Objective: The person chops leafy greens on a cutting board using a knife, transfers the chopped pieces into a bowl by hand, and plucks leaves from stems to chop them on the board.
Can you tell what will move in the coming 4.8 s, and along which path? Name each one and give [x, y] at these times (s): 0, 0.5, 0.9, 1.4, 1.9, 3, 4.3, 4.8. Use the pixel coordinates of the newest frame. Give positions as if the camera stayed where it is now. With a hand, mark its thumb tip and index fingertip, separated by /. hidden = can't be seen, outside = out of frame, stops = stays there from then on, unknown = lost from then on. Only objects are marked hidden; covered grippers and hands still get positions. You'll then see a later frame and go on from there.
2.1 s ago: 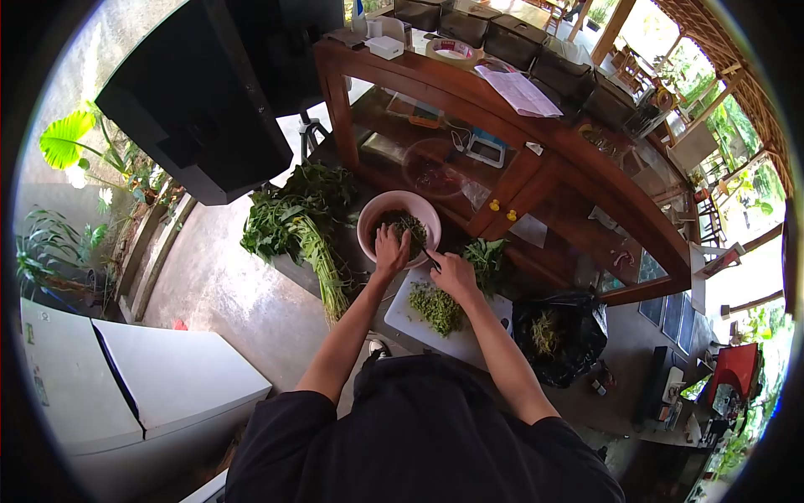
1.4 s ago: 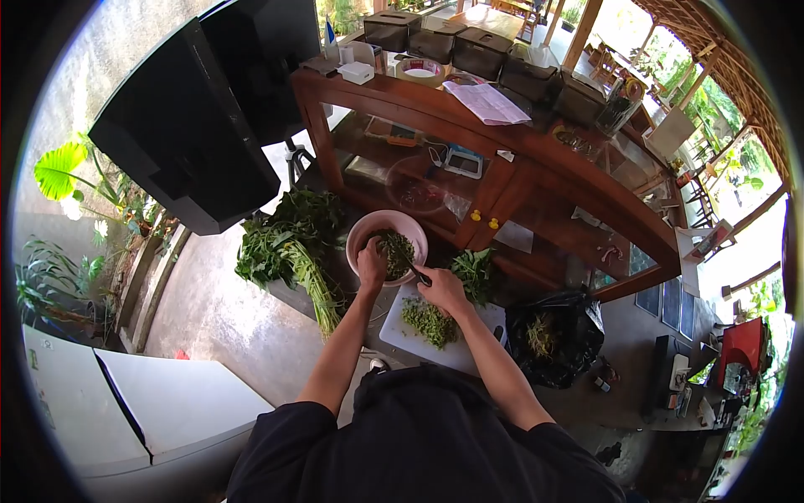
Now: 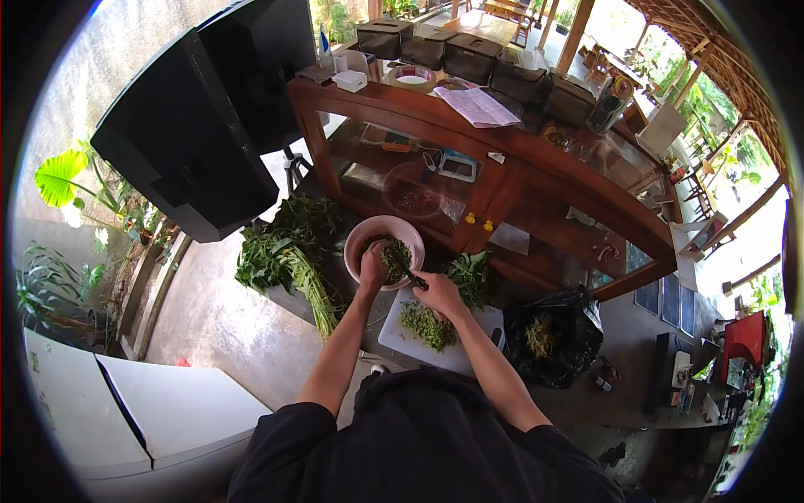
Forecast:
kitchen knife with dark handle: [408, 273] [420, 282] [455, 329] [477, 348] [460, 346] [453, 359] stops
pile of chopped green stems: [427, 324] [427, 324] [427, 324] [427, 324] [440, 318] [444, 312] stops
left hand: [380, 258]/[389, 240] [394, 263]/[395, 248] [430, 323]/[424, 309] [428, 323]/[403, 297] [451, 336]/[430, 310] [456, 322]/[433, 304] unknown
right hand: [415, 288]/[414, 268] [427, 302]/[430, 282] [467, 358]/[468, 338] [483, 372]/[486, 354] [465, 373]/[470, 354] [453, 369]/[454, 350] [450, 365]/[454, 357] [451, 363]/[455, 356]

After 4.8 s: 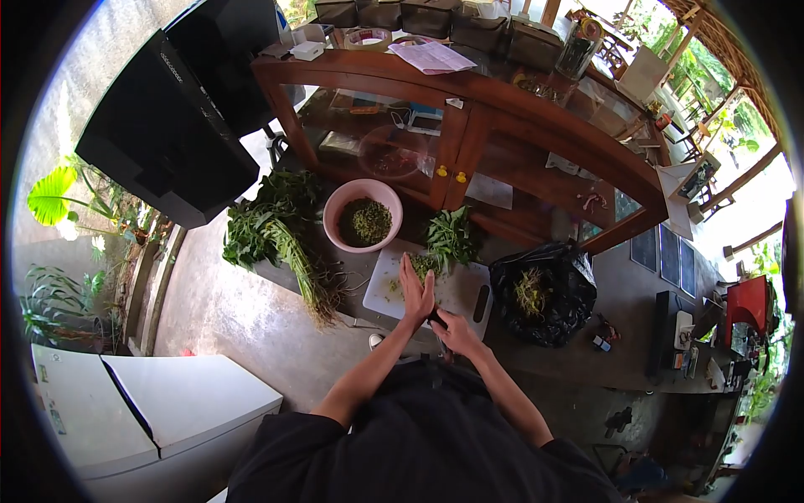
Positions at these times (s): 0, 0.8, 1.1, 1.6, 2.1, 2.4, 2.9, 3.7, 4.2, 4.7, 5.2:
kitchen knife with dark handle: [433, 313] [385, 239] [383, 234] [385, 227] [384, 225] [384, 224] [382, 227] [384, 233] [383, 233] [393, 237] [445, 292]
pile of chopped green stems: [421, 267] [367, 212] [415, 287] stops
left hand: [431, 270]/[405, 252] [378, 198]/[355, 190] [371, 206]/[353, 199] [353, 204]/[354, 195] [352, 208]/[355, 193] [353, 209]/[355, 192] [350, 209]/[344, 184] [357, 209]/[350, 194] [359, 215]/[357, 203] [376, 220]/[373, 211] [408, 281]/[400, 271]
right hand: [433, 321]/[437, 314] [385, 249]/[389, 233] [387, 245]/[388, 226] [387, 236]/[388, 219] [387, 235]/[389, 219] [386, 235]/[389, 219] [386, 237]/[385, 219] [386, 243]/[386, 225] [386, 244]/[386, 226] [402, 256]/[405, 239] [458, 321]/[460, 304]

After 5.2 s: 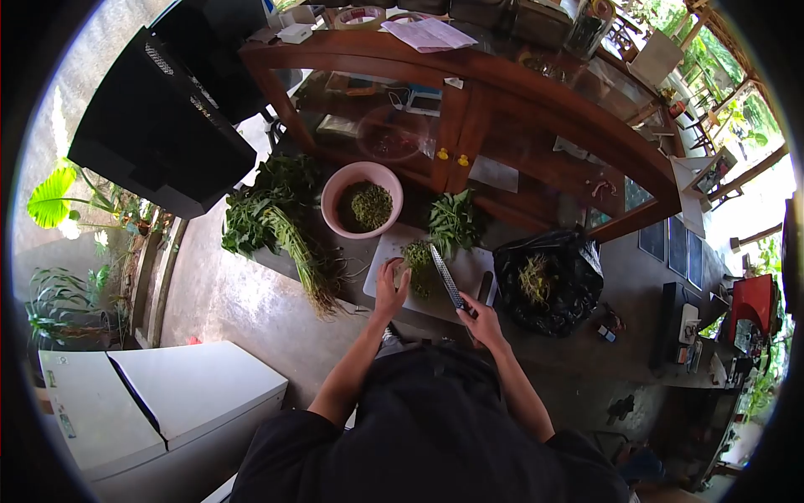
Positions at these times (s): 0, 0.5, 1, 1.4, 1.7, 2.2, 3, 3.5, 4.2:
kitchen knife with dark handle: [447, 279] [461, 279] [457, 266] [464, 269] [461, 275] [458, 281] [466, 278] [460, 284] [449, 281]
left hand: [408, 269]/[400, 258] [425, 257]/[410, 233] [436, 261]/[429, 238] [435, 264]/[430, 246] [432, 265]/[425, 241] [431, 270]/[416, 245] [431, 268]/[417, 241] [430, 264]/[417, 236] [429, 272]/[414, 244]
right hand: [459, 310]/[462, 292] [470, 297]/[468, 279] [467, 284]/[463, 266] [472, 287]/[469, 269] [471, 292]/[468, 275] [469, 300]/[466, 282] [473, 295]/[472, 277] [467, 301]/[466, 283] [457, 305]/[460, 288]

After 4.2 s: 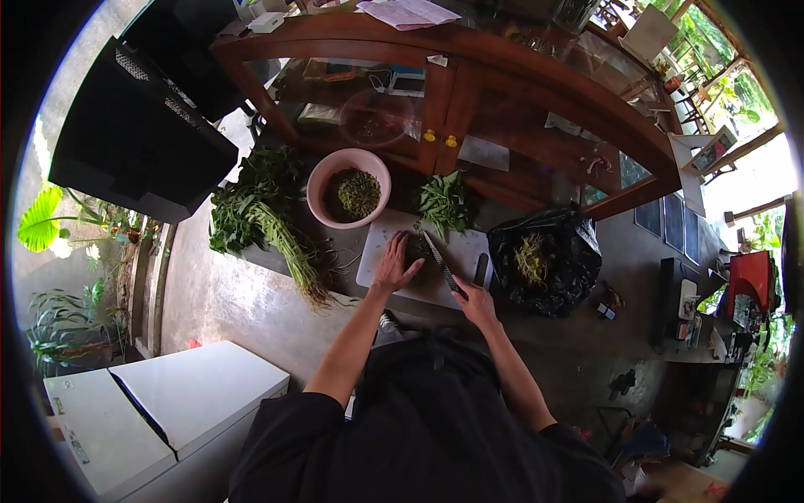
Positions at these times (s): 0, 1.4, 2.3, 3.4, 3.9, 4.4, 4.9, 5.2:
kitchen knife with dark handle: [443, 267] [427, 286] [415, 266] [377, 205] [376, 210] [391, 221] [451, 282] [449, 281]
pile of chopped green stems: [417, 251] [415, 240] [406, 225] [415, 262] [415, 262] [415, 262] [415, 262] [419, 255]
left hand: [423, 258]/[406, 230] [424, 245]/[398, 225] [408, 221]/[377, 204] [356, 194]/[350, 183] [348, 199]/[349, 185] [369, 221]/[367, 214] [395, 266]/[380, 243] [411, 272]/[396, 246]
right hand: [453, 291]/[455, 273] [425, 294]/[432, 290] [415, 275]/[421, 270] [386, 217]/[383, 196] [386, 222]/[382, 202] [406, 245]/[407, 227] [465, 312]/[467, 294] [462, 312]/[465, 295]

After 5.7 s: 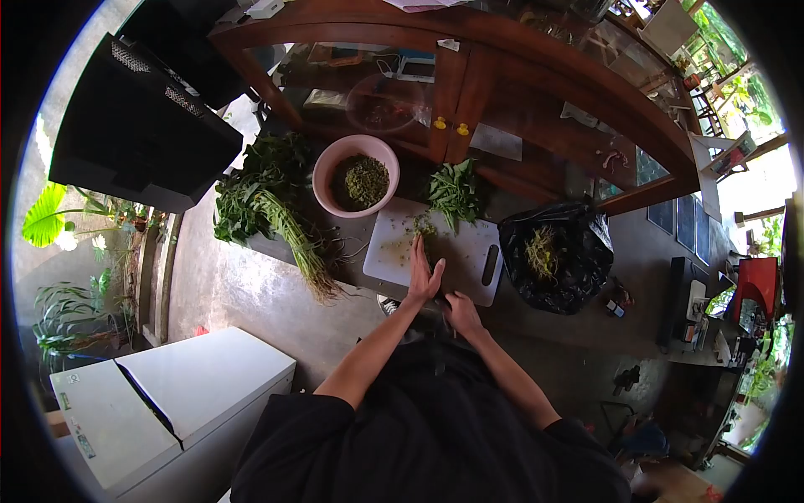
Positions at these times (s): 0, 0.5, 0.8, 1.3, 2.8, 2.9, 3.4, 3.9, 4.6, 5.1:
kitchen knife with dark handle: [441, 294] [439, 285] [440, 278] [434, 272] [380, 192] [380, 193] [383, 195] [386, 197] [448, 243] [453, 256]
pile of chopped green stems: [427, 245] [424, 239] [425, 234] [419, 231] [414, 253] stops
left hand: [443, 257]/[420, 233] [437, 246]/[416, 225] [433, 238]/[414, 218] [425, 230]/[401, 209] [350, 179]/[354, 161] [353, 178]/[354, 162] [349, 173]/[353, 158] [356, 180]/[354, 166] [413, 241]/[413, 235] [411, 233]/[394, 209]
right hand: [441, 300]/[445, 292] [440, 293]/[442, 287] [440, 288]/[441, 279] [434, 282]/[440, 277] [384, 201]/[384, 183] [386, 203]/[385, 184] [388, 205]/[388, 187] [393, 208]/[394, 191] [460, 271]/[463, 256] [466, 281]/[469, 265]

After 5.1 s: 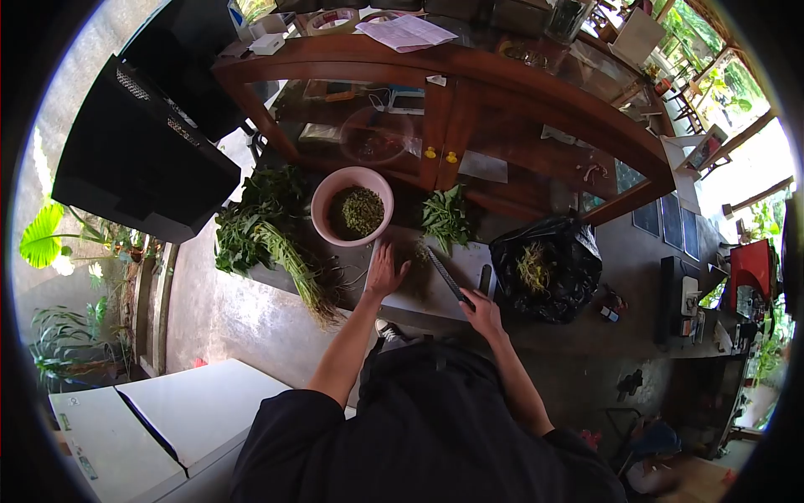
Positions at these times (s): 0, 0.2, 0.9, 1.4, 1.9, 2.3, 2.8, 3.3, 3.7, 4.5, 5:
kitchen knife with dark handle: [448, 278] [445, 285] [442, 268] [452, 290] [425, 310] [425, 300] [427, 273] [430, 295] [431, 275] [445, 285] [423, 305]
left hand: [407, 258]/[390, 236] [421, 274]/[408, 249] [421, 269]/[402, 241] [414, 275]/[402, 253] [396, 303]/[397, 296] [391, 295]/[395, 290] [393, 267]/[396, 264] [400, 288]/[401, 286] [398, 263]/[400, 258] [414, 271]/[405, 251] [422, 264]/[403, 244]
right hand: [463, 300]/[464, 285] [460, 302]/[459, 287] [461, 284]/[456, 271] [473, 302]/[470, 290] [450, 314]/[445, 306] [450, 304]/[446, 296] [451, 278]/[447, 270] [456, 302]/[452, 293] [456, 282]/[453, 275] [458, 313]/[460, 299] [424, 306]/[427, 301]

